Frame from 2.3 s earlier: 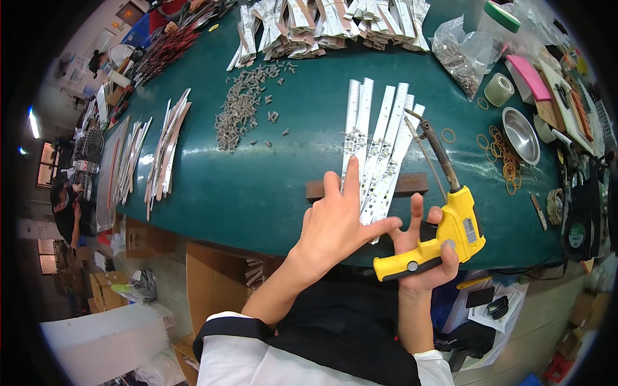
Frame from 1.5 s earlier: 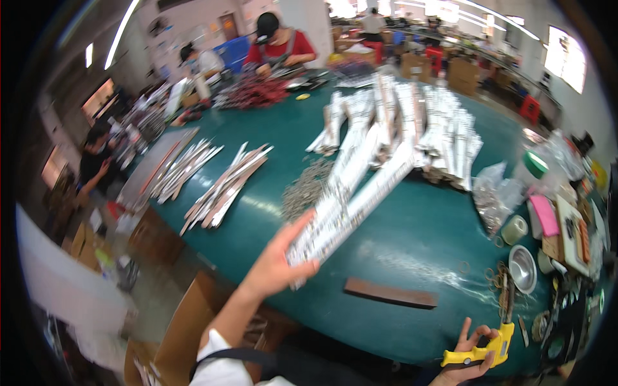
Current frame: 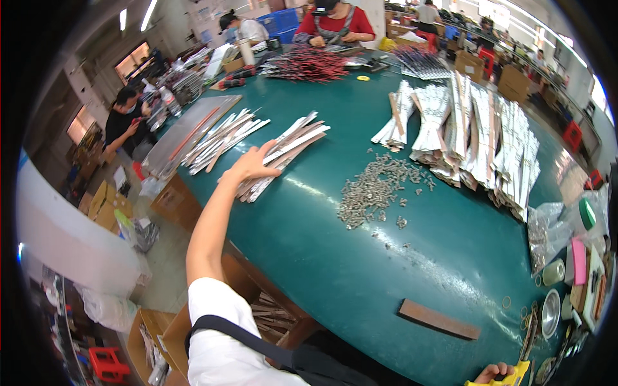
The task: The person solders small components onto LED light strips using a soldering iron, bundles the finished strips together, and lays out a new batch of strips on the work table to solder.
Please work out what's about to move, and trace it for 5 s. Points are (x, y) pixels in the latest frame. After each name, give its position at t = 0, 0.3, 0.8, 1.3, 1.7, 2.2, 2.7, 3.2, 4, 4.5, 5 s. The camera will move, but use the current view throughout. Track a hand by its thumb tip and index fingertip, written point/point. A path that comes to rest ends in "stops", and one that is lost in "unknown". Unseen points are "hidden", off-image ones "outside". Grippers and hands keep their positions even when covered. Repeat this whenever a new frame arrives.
yellow soldering gun: (518, 372) (516, 371) (516, 375) (512, 380) (510, 381) (532, 372) (537, 367) (545, 373) (545, 373) (537, 368) (541, 376)
loose pile of white and tan LED strips: (280, 156) (295, 149) (327, 105) (325, 110) stops
fanned bundle of LED strips: (396, 118) (396, 118) (396, 118) (396, 118) (371, 92) (445, 123) (523, 256) (526, 247) (456, 188) (508, 282) (514, 296)
yellow rubber band: hidden hidden hidden hidden hidden (431, 104) (500, 264) (494, 275) (512, 326) hidden hidden
left hand: (275, 174)/(273, 141) (288, 168)/(288, 136) (326, 121)/(324, 97) (399, 133)/(385, 107) (369, 90)/(365, 94) (405, 106)/(434, 107) (489, 299)/(507, 245) (495, 296)/(498, 244) (467, 196)/(467, 185) (492, 264)/(518, 264) (508, 281)/(534, 287)
right hand: outside/(518, 367) outside/(517, 368) outside/(516, 372) outside/(513, 373) outside/(507, 374) (535, 371)/(533, 360) (534, 371)/(521, 385) (496, 290)/(506, 288) (509, 335)/(512, 332) (527, 367)/(511, 383) (528, 375)/(523, 377)

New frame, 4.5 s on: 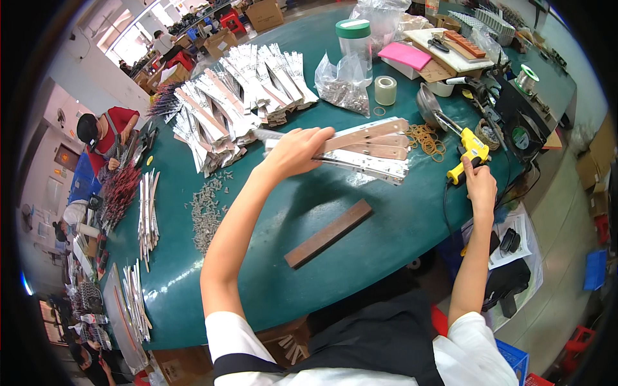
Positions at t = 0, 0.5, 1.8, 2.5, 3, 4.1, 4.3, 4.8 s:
yellow soldering gun: (472, 148) (485, 145) (480, 199) (505, 211) (495, 210) (464, 205) stops
fanned bundle of LED strips: (343, 152) (371, 146) (362, 141) stops
white LED strip: hidden hidden (319, 184) (319, 184) (317, 182) (287, 249) (288, 244) (288, 244)
white LED strip with tan back: hidden hidden (319, 173) (344, 186) (328, 211) stops
left hand: (318, 159)/(330, 134) (351, 147)/(376, 121) (299, 236)/(309, 228) (310, 182)/(320, 175) (334, 170)/(330, 170) (291, 228)/(290, 221) (294, 227)/(305, 212) (296, 216)/(305, 210)
right hand: (465, 156)/(475, 177) (476, 158)/(476, 163) (468, 222)/(469, 179) (486, 232)/(492, 188) (479, 232)/(484, 187) (453, 228)/(453, 186) stops

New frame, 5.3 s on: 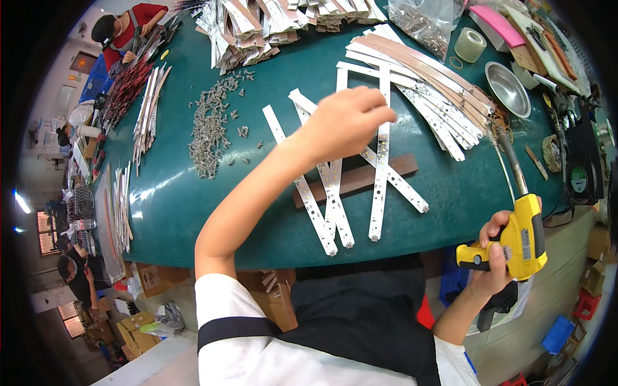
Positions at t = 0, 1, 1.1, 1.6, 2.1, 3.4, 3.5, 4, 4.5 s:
yellow soldering gun: (522, 236) (496, 244) (499, 255) (426, 232) (499, 132) (518, 225) (517, 223) (441, 222) (438, 213)
white LED strip: (382, 152) (342, 148) (342, 143) (361, 159) (352, 159) stops
white LED strip with tan back: (366, 152) (428, 155) (424, 161) (388, 153) (398, 151) (398, 151) (398, 151) (398, 151) (393, 160)
white LED strip: hidden hidden hidden hidden hidden (406, 185) (406, 186) (399, 155) (395, 152)
white LED strip: hidden hidden hidden hidden hidden (414, 195) (418, 194) (406, 149) (409, 145)
left hand: (370, 122)/(387, 118) (320, 123)/(336, 123) (329, 121)/(344, 123) (348, 129)/(359, 125) (419, 75)/(432, 66) (393, 198)/(417, 199) (395, 199)/(421, 199) (379, 148)/(398, 140) (374, 154)/(395, 145)
right hand: (493, 246)/(522, 200) (471, 234)/(507, 230) (480, 241)/(509, 237) (418, 240)/(443, 212) (494, 159)/(512, 110) (494, 221)/(537, 205) (493, 220)/(535, 202) (410, 235)/(465, 199) (422, 223)/(458, 185)

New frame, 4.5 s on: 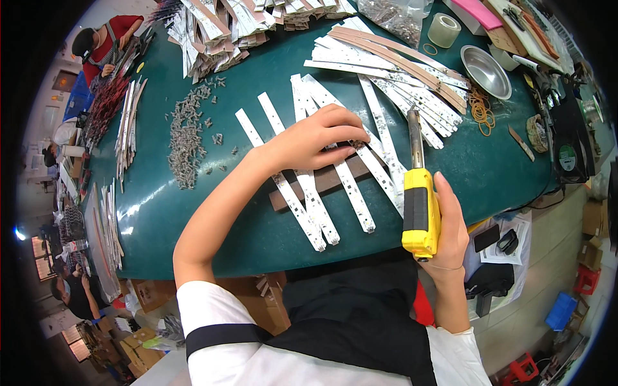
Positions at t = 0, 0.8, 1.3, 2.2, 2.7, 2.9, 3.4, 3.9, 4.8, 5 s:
yellow soldering gun: (420, 205) (413, 216) (415, 221) (515, 217) (513, 227) (507, 222) (546, 203) (459, 221) (411, 209) (403, 207)
white LED strip: (281, 181) (281, 181) (281, 181) (281, 181) (281, 181) (281, 181) (281, 181) (281, 181) (281, 181) (261, 183)
white LED strip: (301, 176) (301, 176) (301, 176) (284, 172) (275, 173) (266, 180) (263, 176) stops
white LED strip with tan back: (365, 154) (346, 156) (348, 158) (345, 143) stops
white LED strip: (372, 145) (360, 150) (363, 151) (359, 136) stops
white LED strip: (385, 138) (385, 138) (368, 141) (372, 129) stops
small gray component: hidden hidden hidden hidden hidden hidden hidden hidden (217, 122) (265, 162)
left hand: (350, 149)/(370, 138) (331, 149)/(354, 145) (357, 159)/(376, 138) (289, 196)/(309, 179) (279, 186)/(290, 176) (269, 187)/(273, 179) (277, 196)/(280, 191) (206, 110)/(204, 107) (213, 135)/(214, 127) (262, 167)/(262, 158)
right hand: (405, 216)/(438, 174) (404, 223)/(430, 188) (408, 227)/(432, 193) (485, 222)/(531, 175) (482, 230)/(530, 190) (477, 226)/(522, 185) (519, 217)/(554, 168) (435, 247)/(444, 190) (403, 242)/(391, 182) (388, 241)/(381, 180)

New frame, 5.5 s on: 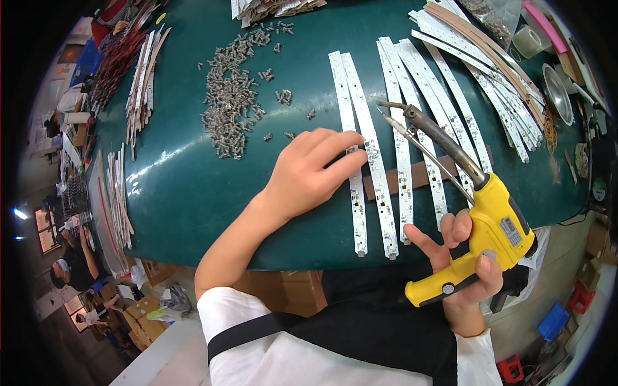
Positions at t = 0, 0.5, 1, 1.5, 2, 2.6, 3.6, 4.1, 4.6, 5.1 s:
yellow soldering gun: (496, 224) (481, 216) (485, 206) (489, 212) (512, 233) (508, 248) (487, 232) (485, 231) (488, 222) (485, 222)
white LED strip: (351, 154) (349, 159) (346, 158) (363, 155) (369, 158) stops
white LED strip: (373, 152) (379, 151) (390, 142) stops
white LED strip: hidden hidden (375, 144) (386, 143) (390, 147) (383, 149) stops
left hand: (350, 158)/(358, 148) (343, 183)/(355, 176) (352, 173)/(364, 162) (374, 156)/(381, 147) (377, 161)/(385, 153) (354, 143)/(356, 131) (351, 145)/(352, 137) (350, 146)/(355, 138) (359, 151)/(360, 145) (356, 150)/(360, 141)
right hand: (484, 262)/(467, 196) (473, 261)/(448, 210) (468, 239)/(453, 177) (464, 245)/(463, 179) (480, 277)/(485, 204) (485, 281)/(483, 212) (463, 256)/(466, 193) (461, 257)/(462, 195) (462, 247)/(458, 202) (466, 244)/(465, 198)

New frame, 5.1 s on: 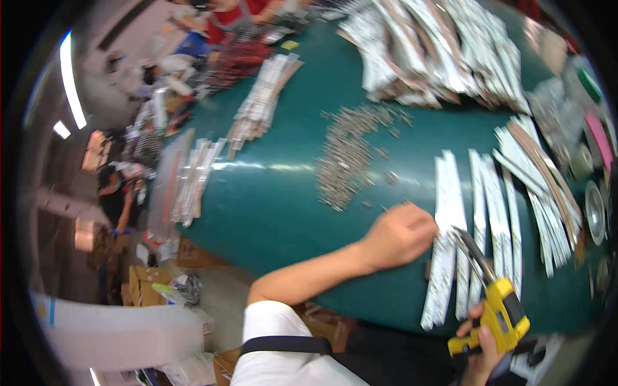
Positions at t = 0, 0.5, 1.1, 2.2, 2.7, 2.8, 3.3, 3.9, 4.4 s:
yellow soldering gun: (503, 315) (491, 313) (491, 310) (514, 321) (515, 324) (516, 326) (511, 323) stops
white LED strip: (438, 243) (438, 243) (438, 243) (438, 243) (437, 245) (433, 245) (430, 246) (422, 245) (422, 245)
small gray component: hidden hidden hidden (367, 177) (445, 236) (440, 231) (442, 227) stops
right hand: (483, 328)/(494, 294) (467, 325)/(491, 280) (464, 325)/(491, 279) (497, 332)/(515, 293) (494, 333)/(519, 290) (496, 335)/(520, 291) (488, 334)/(514, 288) stops

